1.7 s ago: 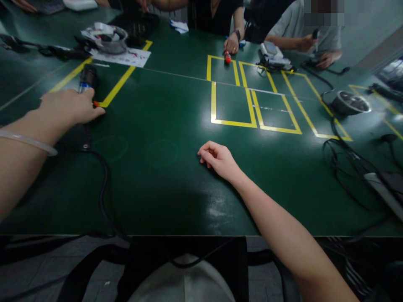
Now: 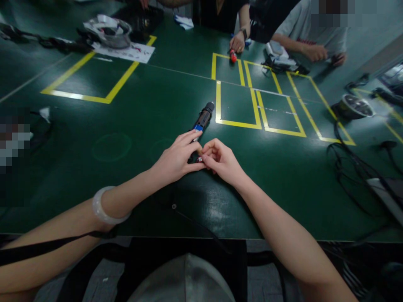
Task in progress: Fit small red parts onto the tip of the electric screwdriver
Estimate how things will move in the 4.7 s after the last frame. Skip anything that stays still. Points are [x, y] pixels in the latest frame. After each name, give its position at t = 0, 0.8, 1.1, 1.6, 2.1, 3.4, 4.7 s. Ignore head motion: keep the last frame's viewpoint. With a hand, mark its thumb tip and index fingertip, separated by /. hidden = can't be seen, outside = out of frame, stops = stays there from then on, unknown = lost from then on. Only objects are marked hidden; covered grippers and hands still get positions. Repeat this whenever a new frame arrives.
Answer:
small red switch part: [201, 158] [202, 155] [199, 154] [195, 154] [195, 153] [194, 153] hidden
left hand: [205, 164]/[202, 156] [198, 163]/[197, 135] [198, 162]/[198, 136] [198, 162]/[199, 138] [199, 162]/[200, 139] [198, 156]/[199, 140] unknown
right hand: [200, 157]/[205, 154] [202, 153]/[202, 153] [198, 151]/[201, 152] [197, 153]/[202, 154] [196, 151]/[201, 153] [208, 152]/[204, 147] [210, 152]/[206, 153]

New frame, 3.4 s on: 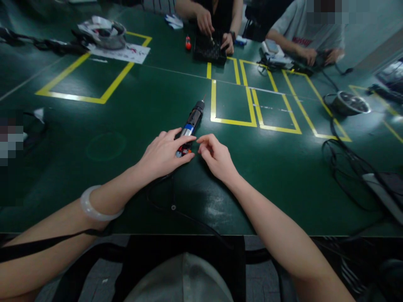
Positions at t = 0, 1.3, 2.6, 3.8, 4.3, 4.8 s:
black and blue electric screwdriver: [189, 128] hidden [178, 125] [198, 128] stops
small red switch part: [188, 151] hidden [178, 146] [199, 150] [198, 148] [199, 145]

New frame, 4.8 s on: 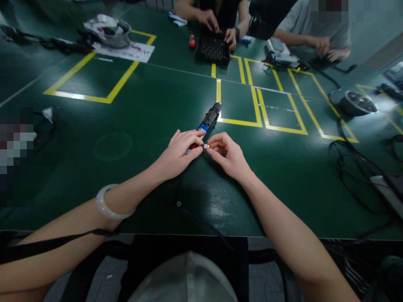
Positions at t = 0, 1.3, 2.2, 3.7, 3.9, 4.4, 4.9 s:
black and blue electric screwdriver: [204, 129] [204, 129] [204, 129] [94, 82] [95, 83] [94, 82] [140, 105]
small red switch part: [206, 146] [202, 150] [202, 151] [99, 99] [101, 100] [96, 97] [145, 124]
left hand: [200, 149]/[202, 150] [195, 159]/[203, 133] [205, 154]/[207, 140] [118, 109]/[106, 88] [120, 107]/[105, 89] [118, 103]/[99, 85] [151, 124]/[145, 113]
right hand: [207, 150]/[210, 146] [200, 155]/[205, 152] [209, 155]/[202, 147] [214, 151]/[208, 148] stops

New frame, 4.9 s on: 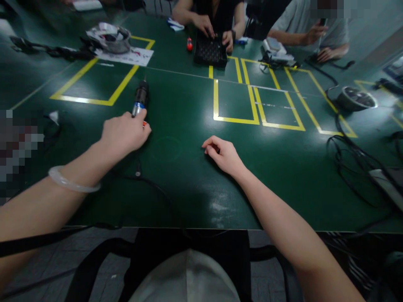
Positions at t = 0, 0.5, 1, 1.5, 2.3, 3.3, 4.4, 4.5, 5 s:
black and blue electric screwdriver: [139, 106] [204, 129] stops
small red switch part: [145, 124] [171, 135] [201, 147] [204, 150] [206, 151] [204, 152] [205, 149] stops
left hand: [150, 124]/[144, 114] [205, 148]/[206, 137] [200, 153]/[203, 129] [201, 158]/[202, 129] [201, 159]/[202, 132] [201, 153]/[202, 141] [200, 150]/[201, 149] stops
right hand: [208, 149]/[203, 149] [209, 146]/[206, 149] [199, 151]/[198, 147] [203, 155]/[205, 151] [204, 157]/[207, 152] [206, 157]/[208, 152] [205, 150]/[208, 149] stops

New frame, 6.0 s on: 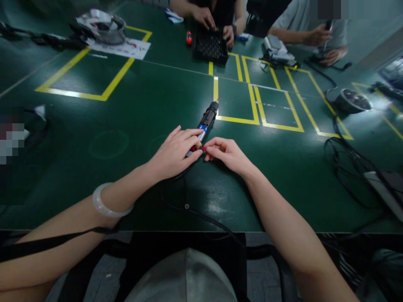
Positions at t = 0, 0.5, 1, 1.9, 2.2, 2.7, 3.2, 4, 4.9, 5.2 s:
left hand: [201, 151]/[198, 154] [202, 152]/[200, 154] [202, 155]/[202, 149] [201, 156]/[202, 131] [201, 152]/[202, 131] [199, 150]/[202, 131] [198, 149]/[201, 130] [197, 157]/[200, 130] [205, 159]/[206, 136] [204, 155]/[206, 141]
right hand: [204, 149]/[204, 151] [204, 148]/[206, 154] [205, 153]/[207, 150] [206, 159]/[209, 153] [204, 160]/[207, 156] [202, 158]/[206, 155] [204, 156]/[206, 154] [203, 157]/[205, 154] [202, 155]/[206, 154] [205, 147]/[207, 153]

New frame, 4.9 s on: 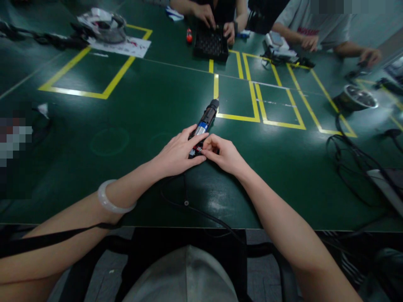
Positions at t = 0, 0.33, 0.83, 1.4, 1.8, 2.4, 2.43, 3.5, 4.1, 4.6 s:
black and blue electric screwdriver: [203, 126] [204, 126] [180, 121] [87, 88] [76, 85] [86, 87] [90, 89] [202, 125] stops
small red switch part: [200, 149] [204, 148] [177, 145] [93, 108] [89, 107] [91, 107] [94, 109] [198, 149] [205, 144] [205, 144]
left hand: [204, 156]/[206, 134] [204, 153]/[206, 138] [180, 147]/[182, 132] [99, 112]/[93, 98] [94, 112]/[84, 100] [104, 113]/[95, 99] [104, 113]/[95, 99] [201, 150]/[207, 141] [201, 156]/[206, 127] [197, 157]/[201, 128]
right hand: [202, 152]/[206, 151] [204, 144]/[207, 150] [206, 144]/[208, 148] [205, 146]/[206, 151] [205, 147]/[206, 151] [204, 148]/[205, 152] [204, 148]/[204, 152] [193, 153]/[202, 149] [203, 142]/[204, 140] [203, 148]/[204, 143]

